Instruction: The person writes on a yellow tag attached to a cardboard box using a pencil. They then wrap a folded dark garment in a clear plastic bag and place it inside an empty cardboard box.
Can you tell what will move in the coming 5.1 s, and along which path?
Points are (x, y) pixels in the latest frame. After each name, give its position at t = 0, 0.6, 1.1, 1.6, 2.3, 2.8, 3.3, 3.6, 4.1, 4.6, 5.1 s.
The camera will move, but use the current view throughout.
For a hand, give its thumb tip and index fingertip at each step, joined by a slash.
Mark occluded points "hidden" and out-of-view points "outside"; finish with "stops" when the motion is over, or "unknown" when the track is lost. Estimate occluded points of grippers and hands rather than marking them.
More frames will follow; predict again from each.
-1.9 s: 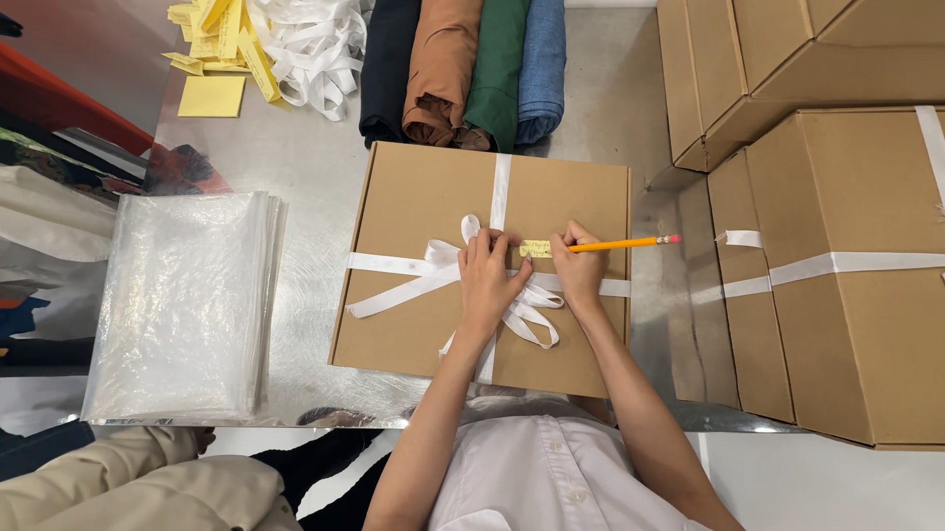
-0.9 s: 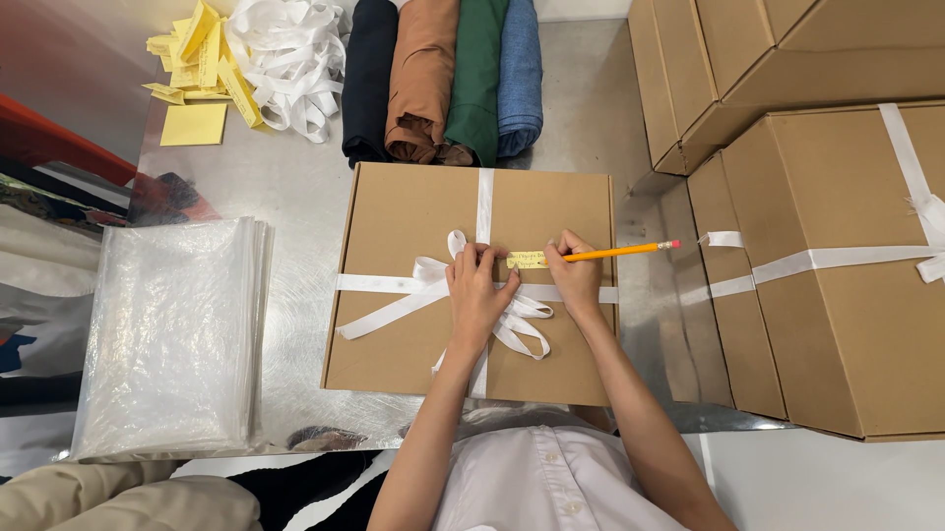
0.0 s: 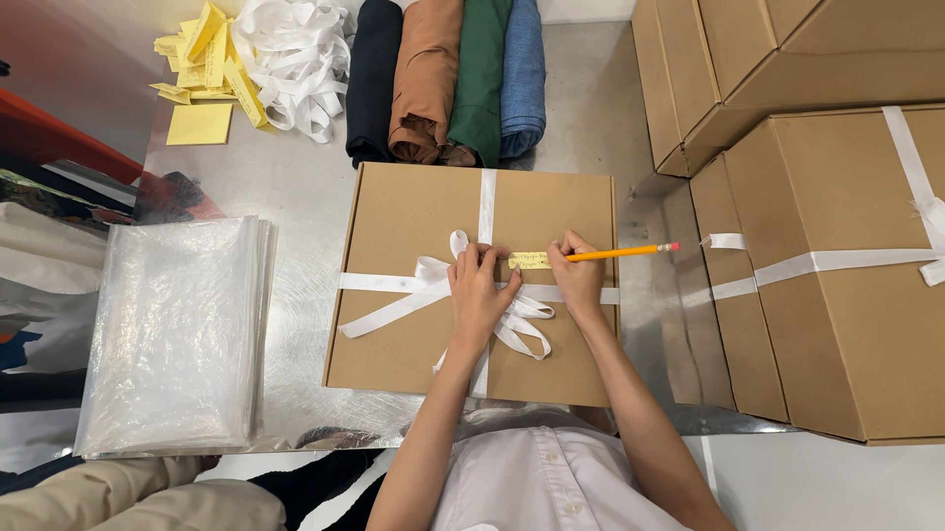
orange pencil: (619, 252) (619, 254) (633, 248) (627, 250) (639, 253) (637, 252) (635, 251) (637, 251) stops
right hand: (555, 244)/(561, 261) (558, 250)/(564, 263) (564, 245)/(571, 260) (561, 248)/(568, 264) (573, 247)/(578, 261) (570, 245)/(577, 262) (570, 250)/(578, 263) (571, 250)/(579, 263) (575, 251)/(582, 264) stops

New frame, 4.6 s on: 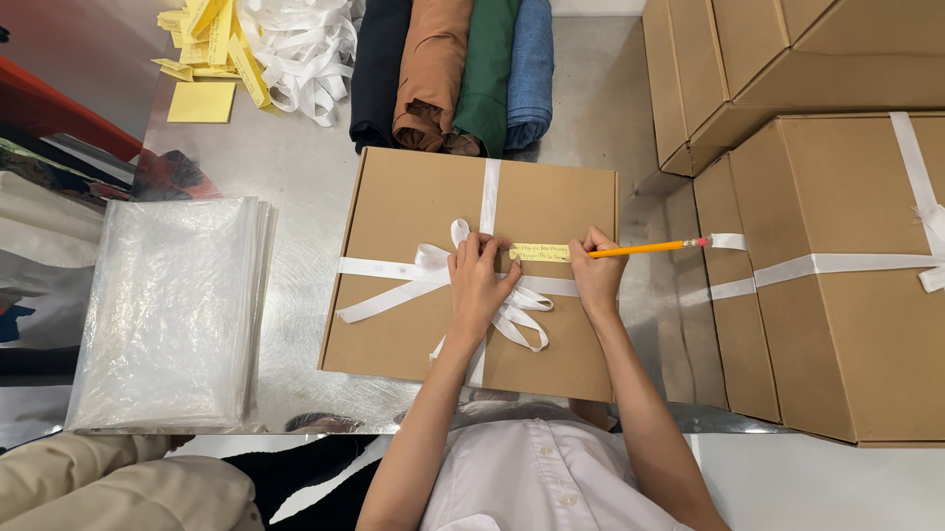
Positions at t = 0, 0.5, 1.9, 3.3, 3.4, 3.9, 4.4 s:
orange pencil: (642, 248) (644, 250) (614, 281) (630, 300) (629, 299) (640, 293) (672, 290)
yellow paper tag: (542, 252) (542, 252) (565, 256) (557, 250) (557, 251) (555, 245) (582, 231)
left hand: (516, 265)/(506, 249) (515, 266)/(506, 249) (523, 257)/(518, 248) (524, 275)/(523, 275) stops
right hand: (578, 245)/(585, 260) (581, 245)/(587, 260) (587, 251)/(620, 245) (584, 261)/(613, 265) (583, 260)/(613, 265) (581, 257)/(614, 260) (592, 253)/(624, 261)

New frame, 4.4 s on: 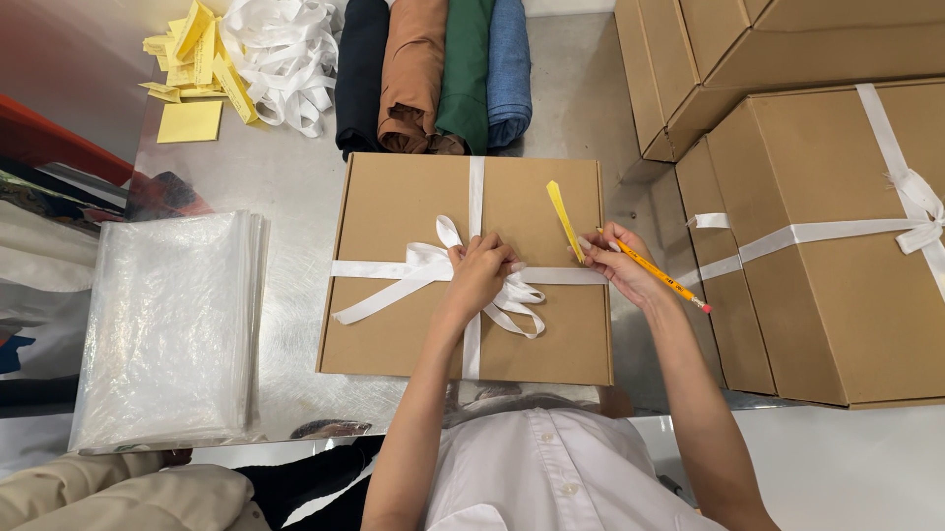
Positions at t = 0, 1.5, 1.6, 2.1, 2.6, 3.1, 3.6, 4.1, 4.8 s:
orange pencil: (657, 273) (617, 282) (621, 279) (619, 287) (614, 288) (609, 286) (621, 287) (620, 286) (613, 285)
yellow paper tag: (565, 221) (541, 246) (544, 243) (538, 253) (543, 254) (541, 237) (537, 246) (535, 249) (532, 255)
left hand: (515, 268)/(513, 269) (516, 269)/(513, 269) (515, 269)/(514, 269) (515, 260)/(511, 256) (511, 262)/(516, 253) (514, 260)/(520, 255) stops
right hand: (577, 243)/(609, 248) (570, 257)/(597, 252) (571, 255)/(599, 251) (565, 265)/(595, 256) (569, 262)/(595, 256) (570, 253)/(596, 252) (568, 259)/(596, 256) stops

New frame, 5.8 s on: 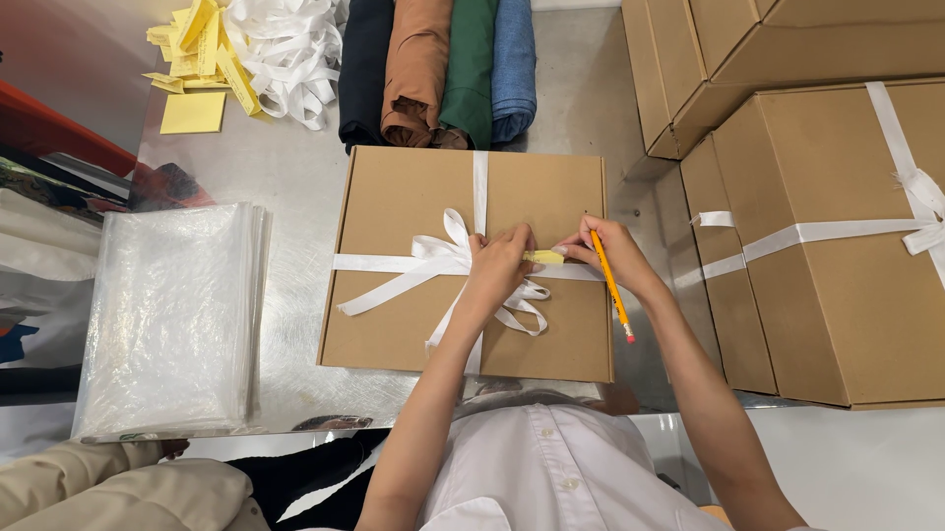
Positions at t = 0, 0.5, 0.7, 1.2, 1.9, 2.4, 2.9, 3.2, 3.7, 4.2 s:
orange pencil: (610, 279) (612, 280) (609, 278) (612, 273) (607, 270) (601, 269) (610, 288) (613, 291) (620, 297) (611, 312)
yellow paper tag: (542, 257) (544, 257) (542, 257) (542, 256) (543, 256) (544, 219) (550, 240) (555, 251) (542, 258) (540, 262)
left hand: (535, 271)/(528, 252) (532, 267)/(531, 251) (531, 266)/(531, 251) (530, 266)/(530, 249) (531, 264)/(530, 253) (531, 269)/(528, 245) (536, 266)/(538, 245) (535, 260)/(532, 253) (507, 270)/(500, 264) (502, 263)/(496, 262)
right hand: (559, 254)/(589, 249) (561, 256)/(591, 249) (559, 258)/(587, 249) (558, 252)/(586, 246) (556, 251)/(585, 243) (576, 225)/(600, 235) (580, 244)/(604, 252) (575, 248)/(603, 254) (579, 258)/(608, 262) (579, 268)/(603, 282)

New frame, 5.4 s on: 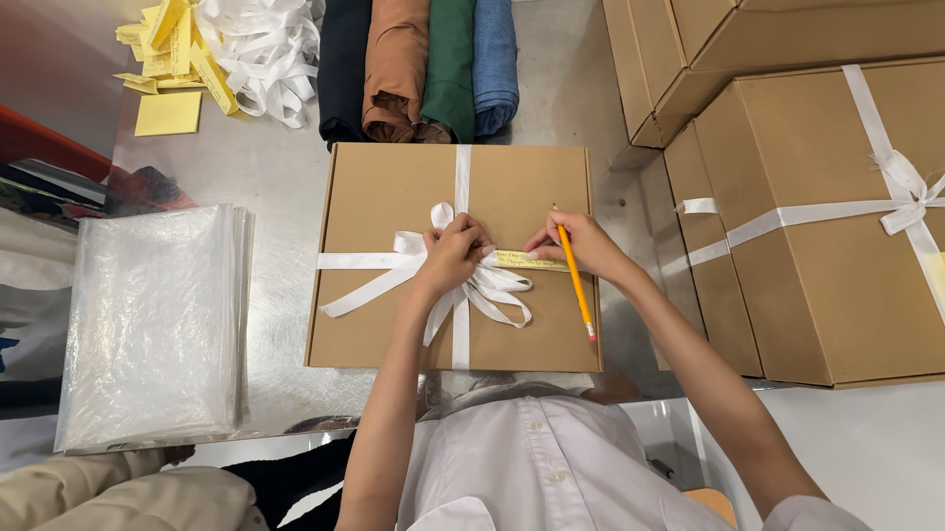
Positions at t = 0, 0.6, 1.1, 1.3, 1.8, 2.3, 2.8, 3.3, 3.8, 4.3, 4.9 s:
orange pencil: (574, 274) (550, 295) (565, 298) (568, 298) (601, 296) (602, 304) (614, 301) (555, 218) (242, 185) (224, 173) (212, 128)
yellow paper tag: (527, 260) (523, 261) (535, 263) (537, 262) (551, 264) (546, 264) (555, 262) (542, 258) stops
left hand: (487, 252)/(486, 252) (493, 254)/(487, 252) (504, 255)/(496, 247) (521, 270)/(515, 253) (525, 271)/(528, 256) (553, 287)/(558, 264) (551, 284)/(555, 259) (507, 256)/(514, 242) (258, 219)/(279, 216) (240, 156)/(255, 164) (274, 203)/(284, 204)
right hand: (530, 259)/(559, 243) (523, 272)/(550, 262) (539, 271)/(565, 266) (543, 272)/(570, 269) (578, 267)/(607, 264) (583, 267)/(615, 269) (603, 249)/(619, 269) (554, 191)/(584, 180) (379, 194)/(397, 146) (375, 188)/(383, 169) (532, 216)/(544, 200)

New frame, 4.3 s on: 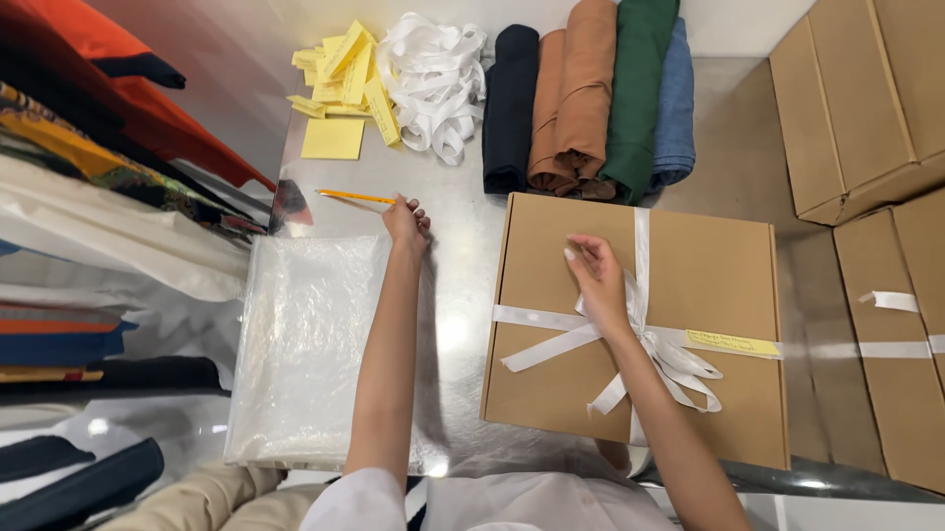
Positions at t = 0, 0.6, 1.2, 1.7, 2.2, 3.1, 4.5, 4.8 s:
orange pencil: (362, 198) (355, 150) stops
yellow paper tag: (732, 342) (732, 342) (739, 344) (886, 400) outside outside outside outside
cardboard box tied with white ribbon: (638, 326) (638, 326) (641, 334) (761, 371) outside outside outside outside
left hand: (395, 190)/(404, 198) (442, 248)/(443, 246) (555, 326)/(529, 321) (636, 360)/(607, 344) (825, 269)/(849, 275) outside outside outside
right hand: (565, 253)/(573, 235) (750, 312)/(762, 295) (795, 338)/(750, 338) outside/(924, 413) outside outside outside outside

